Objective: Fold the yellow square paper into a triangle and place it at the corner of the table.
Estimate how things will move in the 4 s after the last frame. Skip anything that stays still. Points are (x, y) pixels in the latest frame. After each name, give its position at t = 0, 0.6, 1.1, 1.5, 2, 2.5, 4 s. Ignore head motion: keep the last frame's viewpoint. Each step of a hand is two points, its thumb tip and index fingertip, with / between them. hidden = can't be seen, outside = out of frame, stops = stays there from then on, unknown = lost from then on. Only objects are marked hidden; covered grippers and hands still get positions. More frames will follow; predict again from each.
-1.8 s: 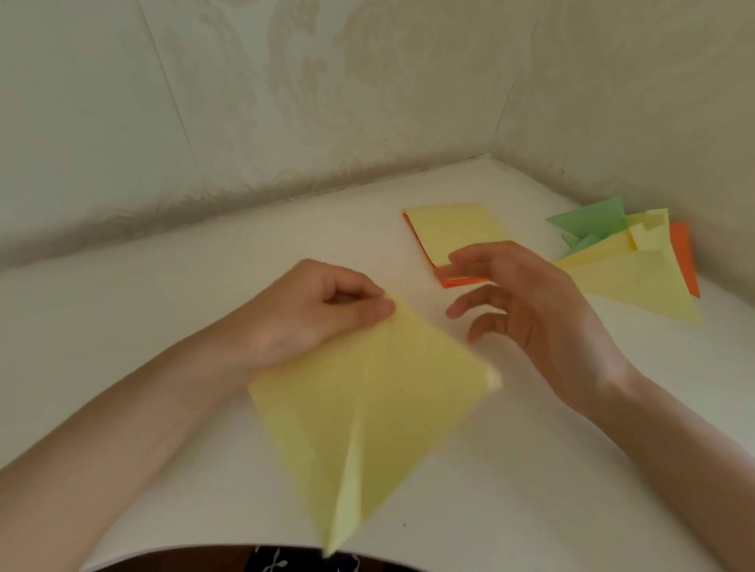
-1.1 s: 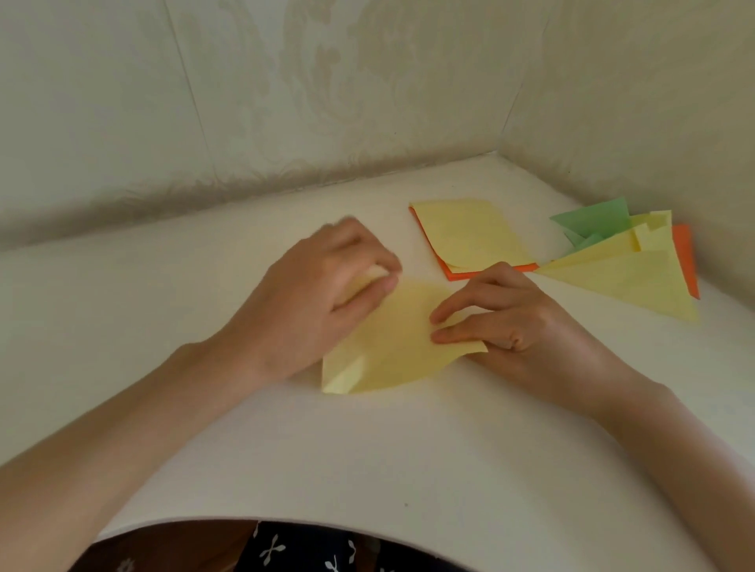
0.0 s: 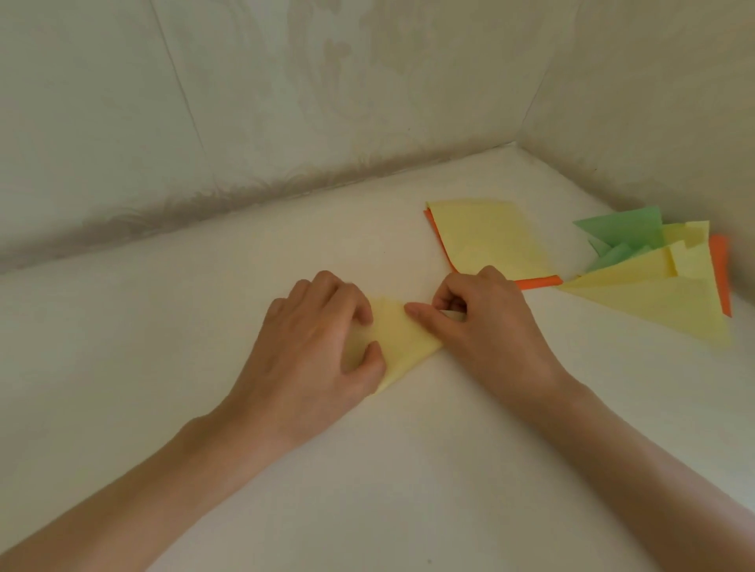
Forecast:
yellow paper sheet: (392, 336) (388, 357) (393, 332) (391, 313) (396, 314) (396, 319) (375, 335)
left hand: (383, 342)/(370, 327) (409, 315)/(369, 276) (406, 290)/(394, 282) (391, 282)/(394, 254) (393, 282)/(411, 255) (388, 277)/(403, 266) (371, 301)/(377, 299)
right hand: (406, 301)/(430, 312) (401, 306)/(438, 316) (424, 288)/(442, 289) (453, 277)/(445, 264) (448, 273)/(453, 269) (457, 276)/(455, 269) (448, 295)/(458, 303)

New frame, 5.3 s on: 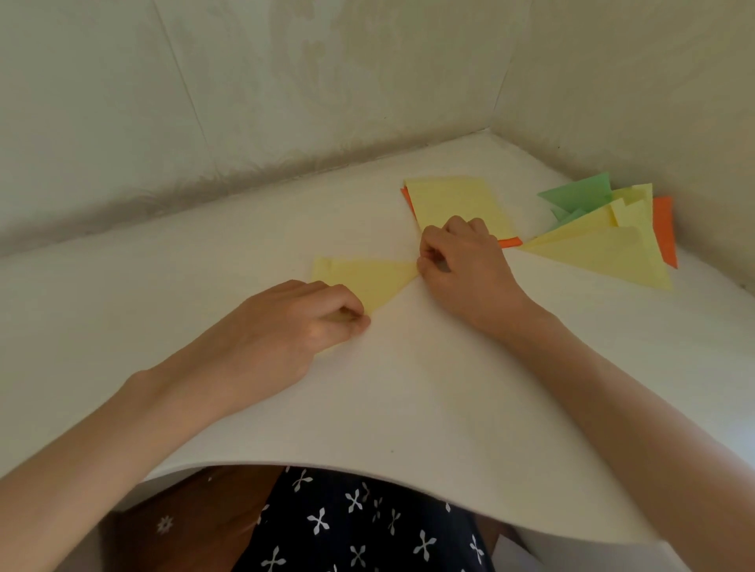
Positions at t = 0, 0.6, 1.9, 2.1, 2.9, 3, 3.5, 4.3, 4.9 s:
yellow paper sheet: (356, 285) (350, 286) (351, 255) (349, 254) (351, 264) stops
left hand: (317, 319)/(362, 321) (302, 340)/(343, 343) (361, 311)/(368, 295) (363, 304)/(359, 302) (352, 327)/(367, 324) (347, 324)/(373, 319) (342, 332)/(378, 323) (339, 328)/(373, 328) (330, 326)/(365, 325)
right hand: (424, 252)/(427, 258) (415, 245)/(424, 248) (381, 299)/(381, 305) (371, 327)/(376, 308) (381, 318)/(388, 316) (382, 318)/(389, 316) (388, 319)/(391, 317) (387, 310)/(395, 303) (385, 310)/(400, 305)

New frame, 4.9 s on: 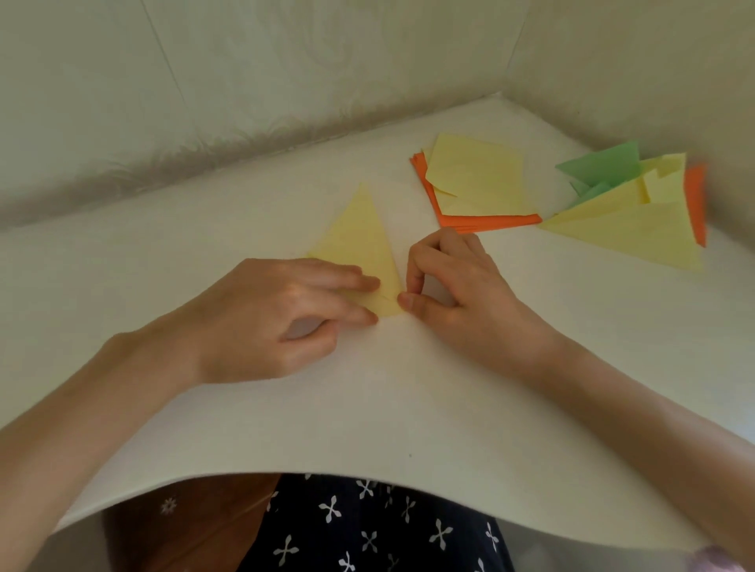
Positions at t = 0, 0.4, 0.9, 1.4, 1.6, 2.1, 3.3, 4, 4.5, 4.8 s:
yellow paper sheet: (357, 251) (357, 262) (354, 264) (351, 262) (352, 263) (353, 257) (352, 259) (364, 263) (360, 270) (363, 277)
left hand: (337, 317)/(375, 314) (352, 287)/(352, 275) (336, 303)/(333, 278) (339, 278)/(322, 274) (334, 271)/(319, 277) (334, 266)/(314, 257) (308, 304)/(345, 292) (289, 246)/(352, 232) (326, 284)/(361, 233) (351, 317)/(369, 230)
right hand: (396, 297)/(413, 292) (408, 301)/(412, 281) (407, 290)/(412, 292) (404, 294)/(414, 301) (404, 282)/(412, 296) (407, 276)/(425, 287) (428, 289)/(386, 283) (413, 285)/(405, 265) (432, 275)/(418, 285) (435, 275)/(419, 283)

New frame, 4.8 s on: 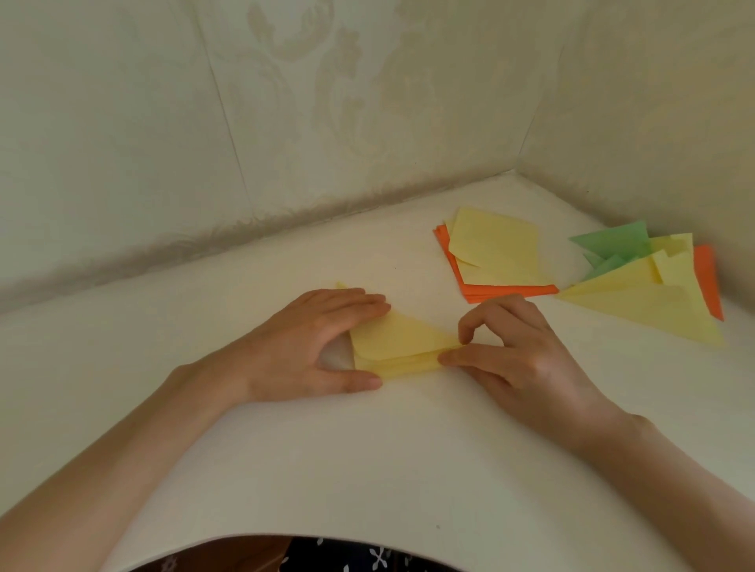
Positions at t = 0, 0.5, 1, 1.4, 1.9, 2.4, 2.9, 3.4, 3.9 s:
yellow paper sheet: (392, 343) (392, 341) (383, 335) (382, 322) (380, 306) (384, 315) (377, 341) (390, 345) (419, 339)
left hand: (383, 384)/(398, 300) (376, 371)/(396, 306) (368, 299)/(373, 271) (359, 299)/(358, 251) (391, 365)/(412, 352) (390, 378)/(407, 368) (354, 364)/(336, 376) (387, 391)/(392, 374) (407, 330)/(395, 332)
right hand: (458, 343)/(443, 349) (458, 340)/(444, 343) (451, 349)/(433, 352) (444, 335)/(433, 334) (440, 328)/(437, 331) (450, 323)/(442, 295) (456, 328)/(424, 317) (463, 352)/(419, 336) (437, 337)/(430, 328)

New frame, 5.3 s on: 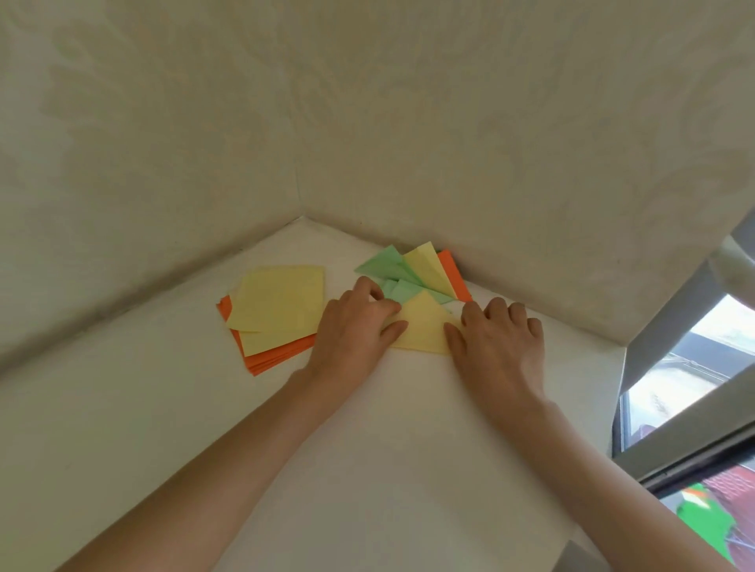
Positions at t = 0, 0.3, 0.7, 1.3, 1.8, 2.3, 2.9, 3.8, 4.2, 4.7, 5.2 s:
yellow paper sheet: (422, 327) (431, 324) (437, 339) (437, 339) (437, 339) (426, 349) (422, 379) (409, 301) (381, 320) (415, 338) (415, 338)
yellow paper sheet: (280, 301) (280, 301) (280, 301) (267, 306) (170, 359) (229, 423) (278, 433) (261, 428) (216, 438) (199, 434) (221, 375)
left hand: (404, 316)/(396, 301) (414, 307)/(406, 295) (270, 310)/(268, 311) (152, 407)/(163, 406) (125, 366)/(105, 309) (191, 377)/(196, 388) (247, 384)/(251, 396) (227, 380)/(233, 393) (178, 387)/(180, 403) (148, 393)/(154, 403) (161, 432)/(171, 420)
right hand: (451, 318)/(467, 313) (464, 313)/(476, 309) (361, 354)/(351, 352) (260, 335)/(273, 320) (202, 300)/(199, 328) (463, 329)/(443, 333) (426, 397)/(433, 381) (410, 316)/(415, 286) (383, 314)/(372, 293) (214, 388)/(211, 383) (256, 364)/(267, 335)

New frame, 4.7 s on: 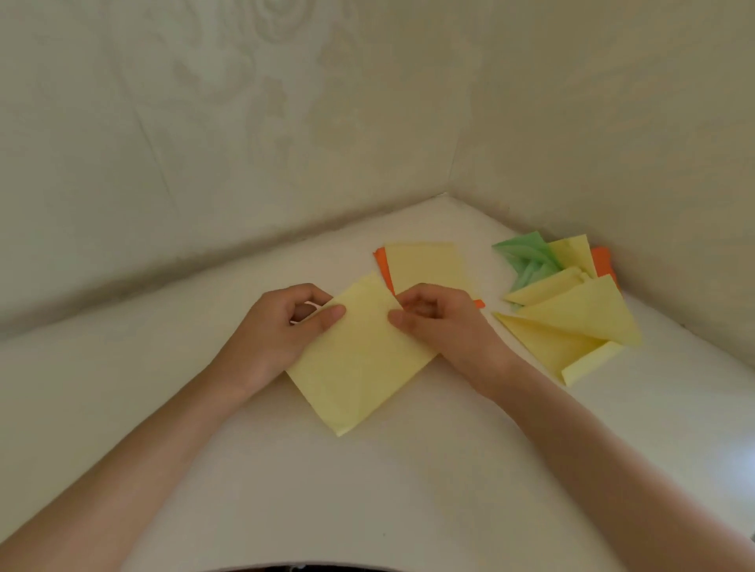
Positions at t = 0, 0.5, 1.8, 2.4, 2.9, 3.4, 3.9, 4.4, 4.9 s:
yellow paper sheet: (360, 353) (379, 310) (354, 357) (351, 361) (354, 362) (364, 364) (369, 358) stops
left hand: (343, 305)/(343, 314) (349, 338)/(348, 333) (344, 342)/(320, 352) (333, 355)/(333, 345) (322, 373)/(343, 361) (349, 360)/(351, 354) (354, 355)/(352, 349) stops
right hand: (387, 317)/(388, 312) (417, 308)/(428, 287) (369, 335)/(388, 343) (368, 336)/(387, 344) (365, 336)/(390, 343) (364, 333)/(391, 339) (412, 335)/(430, 348) (426, 337)/(435, 351) (418, 333)/(437, 348)

